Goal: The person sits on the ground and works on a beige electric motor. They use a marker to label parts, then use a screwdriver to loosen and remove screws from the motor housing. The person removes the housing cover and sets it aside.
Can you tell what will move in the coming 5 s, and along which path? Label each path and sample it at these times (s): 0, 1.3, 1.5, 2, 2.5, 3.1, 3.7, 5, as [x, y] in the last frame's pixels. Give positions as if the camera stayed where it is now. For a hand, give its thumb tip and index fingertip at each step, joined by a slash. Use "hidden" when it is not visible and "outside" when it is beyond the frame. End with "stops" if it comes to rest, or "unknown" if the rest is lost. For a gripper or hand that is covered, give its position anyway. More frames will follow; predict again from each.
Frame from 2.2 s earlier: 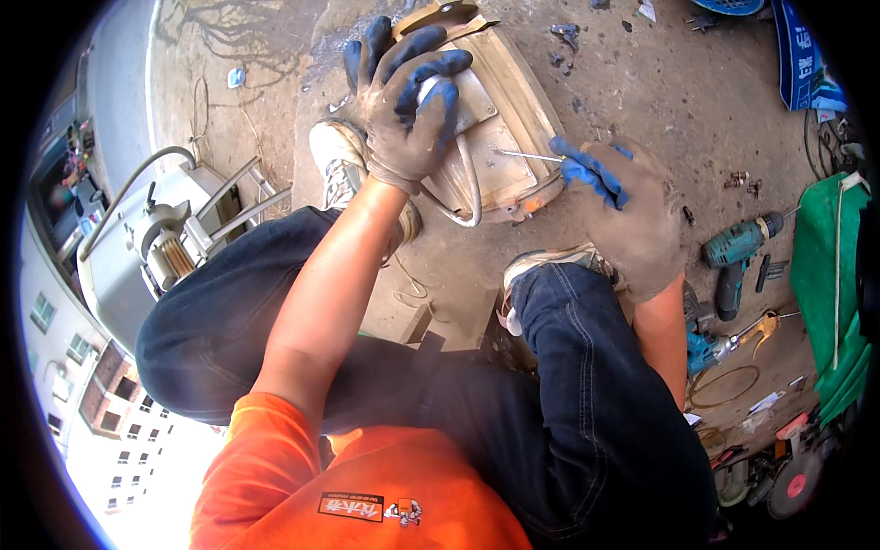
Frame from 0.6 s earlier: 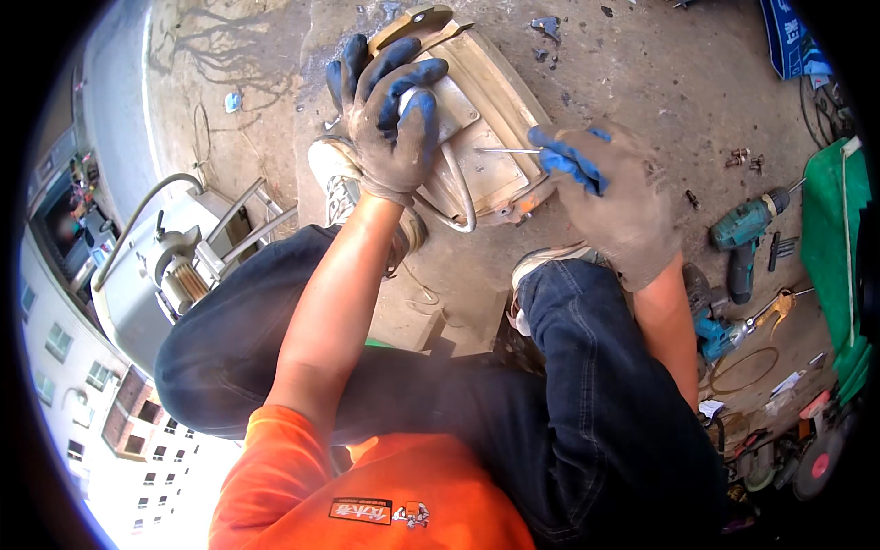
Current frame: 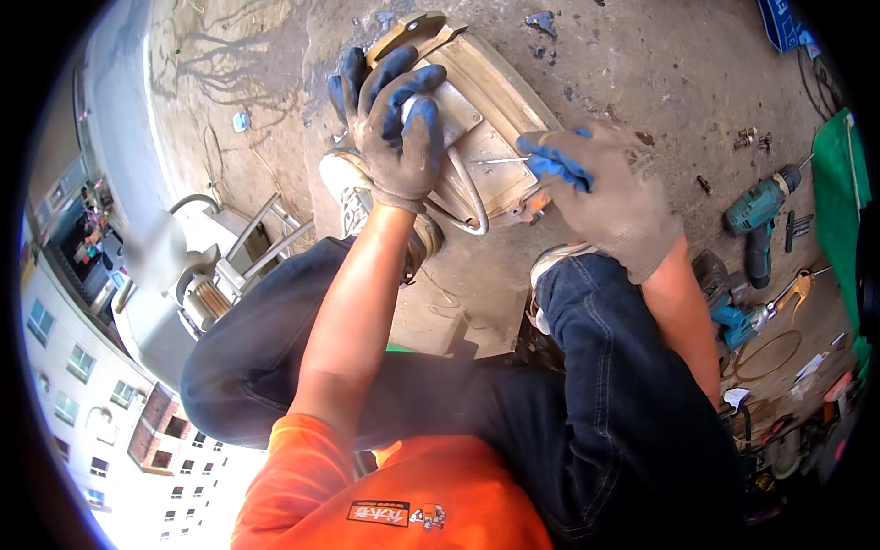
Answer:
yellow-handled screwdriver: [527, 161] [523, 187] [516, 183] stops
right hand: [555, 161]/[544, 131] [562, 239]/[541, 187] [550, 240]/[531, 193] [544, 235]/[525, 184] [545, 236]/[526, 182] [538, 233]/[527, 181] [536, 239]/[525, 184] [537, 244]/[531, 180]

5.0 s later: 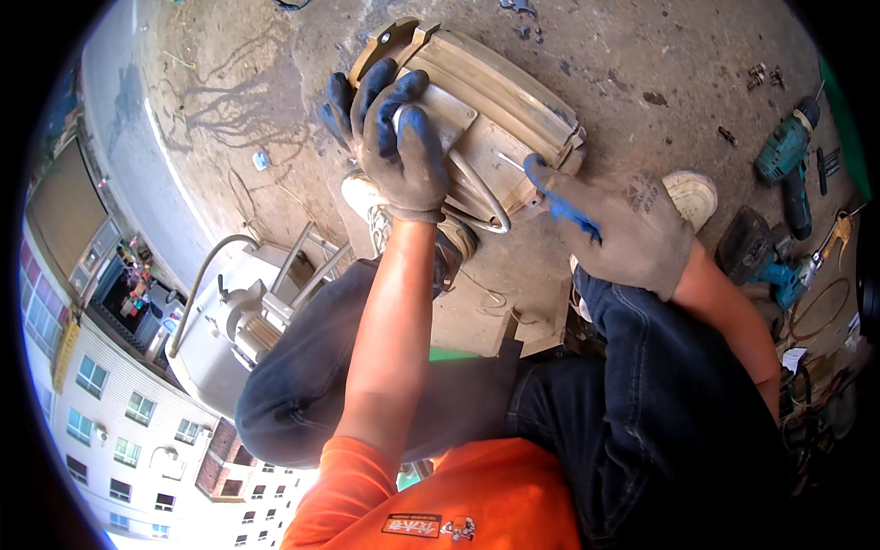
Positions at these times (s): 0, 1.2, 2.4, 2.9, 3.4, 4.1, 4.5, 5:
yellow-handled screwdriver: [524, 169] [510, 164] [522, 170] [522, 170] [536, 180] [536, 177] [534, 171] [542, 176]
right hand: [561, 234]/[541, 169] [554, 219]/[531, 166] [567, 225]/[541, 166] [565, 225]/[540, 169] [579, 235]/[552, 174] [582, 235]/[557, 176] stops

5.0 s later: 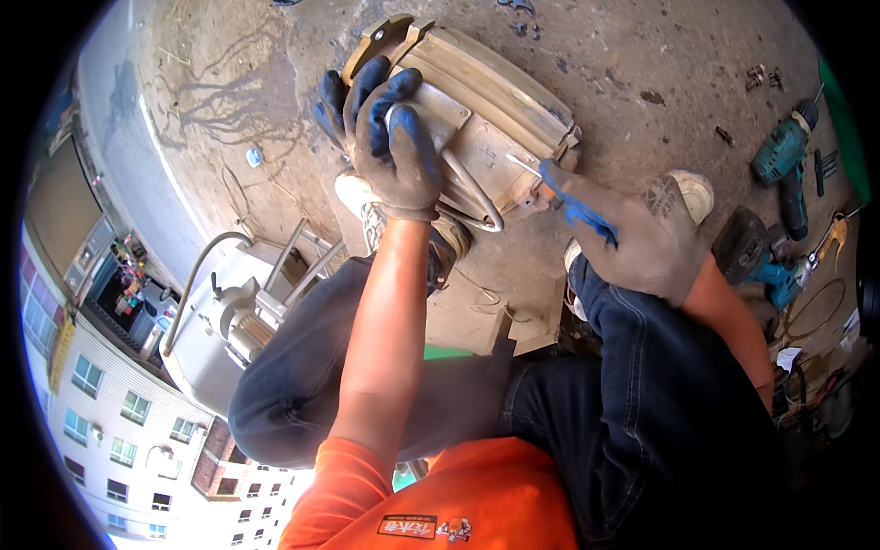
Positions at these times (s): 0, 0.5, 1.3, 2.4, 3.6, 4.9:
yellow-handled screwdriver: [538, 173] [534, 173] [529, 177] [532, 180] [563, 152] [741, 150]
left hand: [398, 112]/[408, 80] [410, 108]/[415, 79] [408, 108]/[416, 79] [401, 110]/[409, 79] [443, 106]/[432, 73] [537, 147]/[466, 39]
right hand: [577, 227]/[554, 173] [577, 222]/[552, 172] [575, 233]/[548, 178] [573, 236]/[556, 179] [591, 184]/[593, 150] [790, 110]/[798, 70]

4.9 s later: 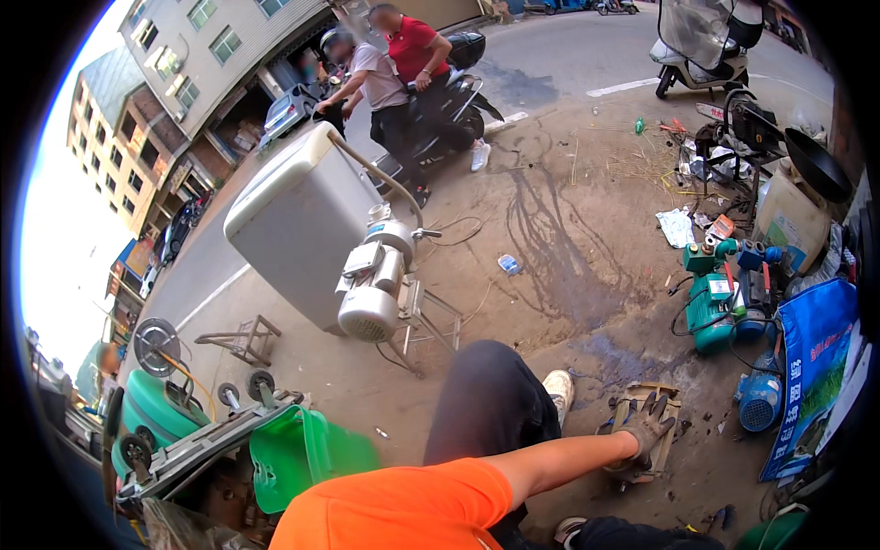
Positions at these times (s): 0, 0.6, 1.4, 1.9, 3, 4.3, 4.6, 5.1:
right hand: [726, 506]/[738, 504] [686, 467]/[700, 435] [675, 455]/[700, 422] [720, 369]/[741, 335] [711, 362]/[729, 331] [761, 381]/[785, 374] [756, 402]/[773, 392] [750, 407]/[777, 388]

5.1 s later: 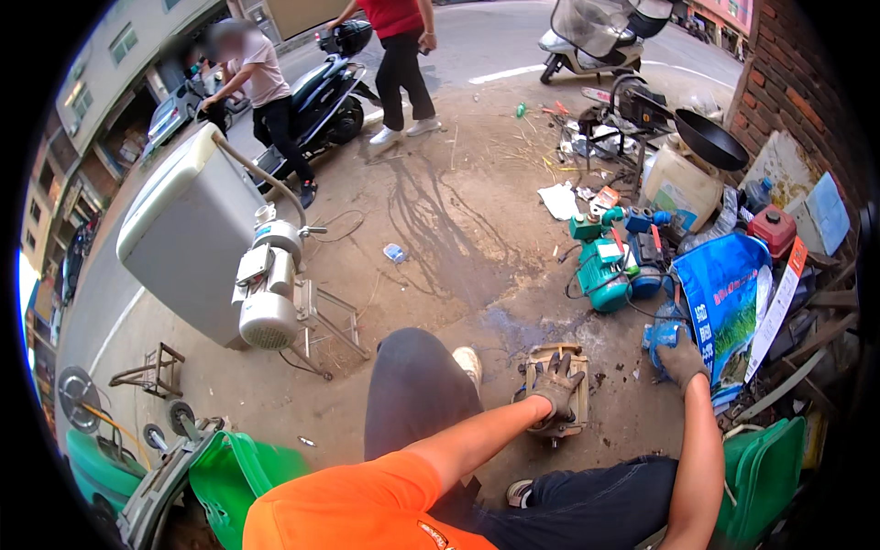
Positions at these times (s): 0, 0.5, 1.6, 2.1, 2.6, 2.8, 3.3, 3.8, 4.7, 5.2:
beige electric motor: [558, 392] [557, 387] [549, 386] [531, 387] [542, 390] [540, 387] [540, 388] [530, 394] [540, 389] [543, 388]
left hand: [569, 417]/[582, 373] [564, 418]/[575, 372] [564, 401]/[558, 353] [539, 386]/[524, 346] [518, 414]/[532, 418] [490, 392]/[502, 396] [530, 356]/[513, 344] [521, 363]/[504, 355] [532, 355]/[515, 346] [534, 355]/[517, 347]
right hand: [659, 346]/[683, 326] [679, 365]/[684, 350] [588, 355]/[603, 342] [540, 374]/[567, 372] [550, 385]/[585, 376] [545, 382]/[580, 374] [542, 382]/[577, 372] [536, 389]/[562, 378] [668, 335]/[682, 322] [661, 334]/[679, 323]

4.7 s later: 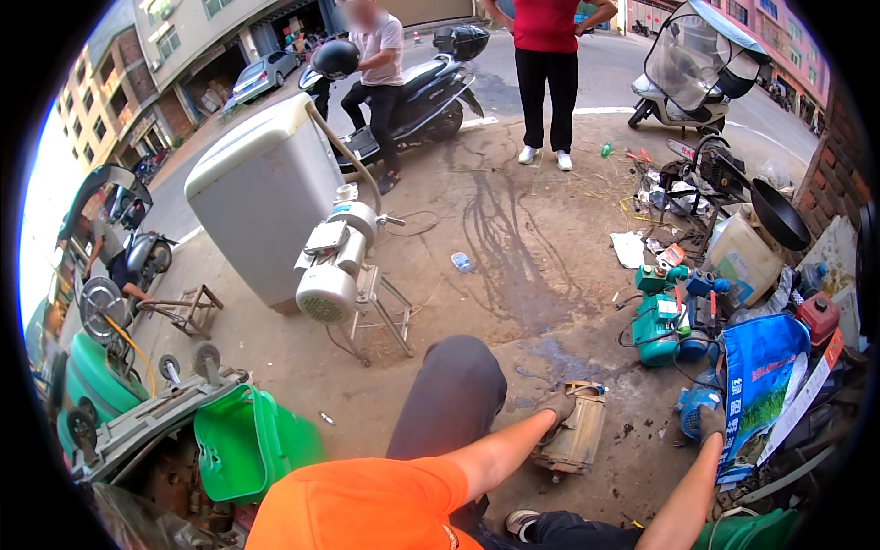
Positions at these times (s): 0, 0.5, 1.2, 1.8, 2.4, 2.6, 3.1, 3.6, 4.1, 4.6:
beige electric motor: [572, 429] [575, 429] [568, 396] [567, 433] [574, 430] [572, 432] [571, 432] [571, 431] [578, 436] [575, 440]
left hand: [575, 394]/[560, 382] [577, 394]/[562, 383] [556, 370]/[541, 362] [561, 401]/[552, 391] [565, 400]/[556, 391] [563, 401]/[554, 392] [566, 401]/[555, 392] [570, 398]/[560, 389] [562, 387]/[555, 389] [557, 394]/[551, 400]
right hand: [703, 407]/[719, 397] [698, 405]/[716, 398] [705, 389]/[711, 391] [702, 388]/[715, 369] [721, 380]/[733, 373] [714, 386]/[727, 379] [710, 392]/[719, 391] [698, 401]/[706, 404] [629, 421]/[633, 427] [614, 402]/[637, 396]

